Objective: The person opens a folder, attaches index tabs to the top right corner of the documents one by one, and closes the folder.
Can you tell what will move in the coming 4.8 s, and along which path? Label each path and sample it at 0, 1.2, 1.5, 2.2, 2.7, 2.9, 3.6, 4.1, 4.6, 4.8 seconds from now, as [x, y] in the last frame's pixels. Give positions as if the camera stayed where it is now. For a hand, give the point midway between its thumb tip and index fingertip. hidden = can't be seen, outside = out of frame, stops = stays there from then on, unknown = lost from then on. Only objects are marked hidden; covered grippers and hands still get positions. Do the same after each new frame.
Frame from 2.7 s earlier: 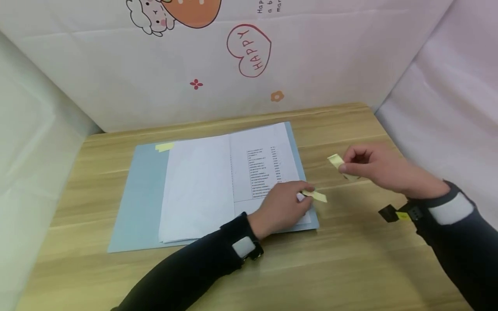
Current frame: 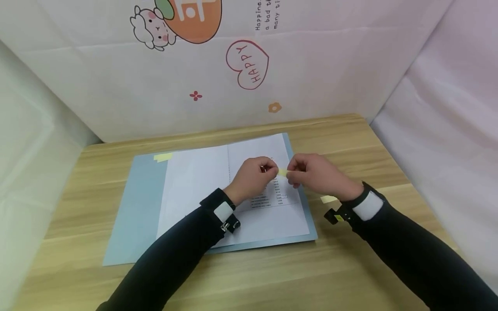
yellow index tab: [283, 173] [289, 143] [284, 143] [285, 142] [280, 148] [281, 148] stops
left hand: [282, 172] [285, 176] [285, 176] [287, 172] [288, 171] [288, 171] [287, 182] stops
right hand: [295, 176] [292, 148] [289, 147] [288, 149] [291, 137] [284, 153] [284, 157] [286, 157] stops

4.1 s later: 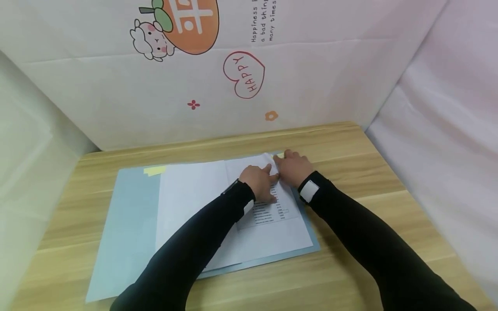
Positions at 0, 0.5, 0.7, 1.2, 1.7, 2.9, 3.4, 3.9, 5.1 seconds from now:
white printed document pages: [218, 200] [218, 200] [218, 200] [218, 200] [218, 200] [218, 200] [218, 200] [218, 200] [222, 213]
left hand: [283, 188] [282, 188] [283, 188] [283, 188] [281, 188] [265, 293] [168, 251] unknown
right hand: [283, 164] [283, 164] [286, 162] [282, 165] [285, 184] [286, 189] [286, 190] [286, 189] [208, 253]

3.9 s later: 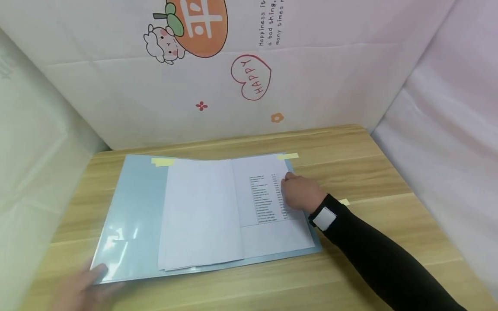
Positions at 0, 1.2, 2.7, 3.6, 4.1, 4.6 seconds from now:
white printed document pages: [230, 211] [230, 207] [249, 203] [261, 202] [266, 206] [263, 209]
right hand: [291, 189] [215, 249] [261, 237] [276, 234] [314, 221] [283, 219]

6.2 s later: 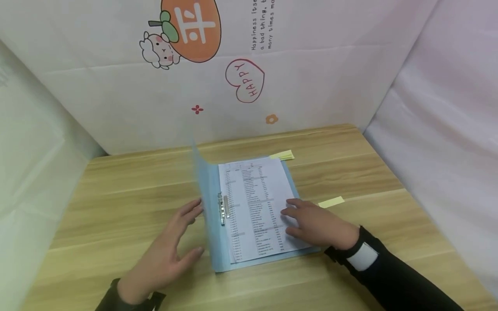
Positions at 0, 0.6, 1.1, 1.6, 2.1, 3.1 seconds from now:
light blue folder: [230, 213] [257, 198] [261, 203] [260, 206] stops
left hand: [207, 228] [233, 219] [238, 217] [242, 220] [238, 211] unknown
right hand: [289, 222] [312, 203] [319, 192] [267, 233] [234, 262] unknown

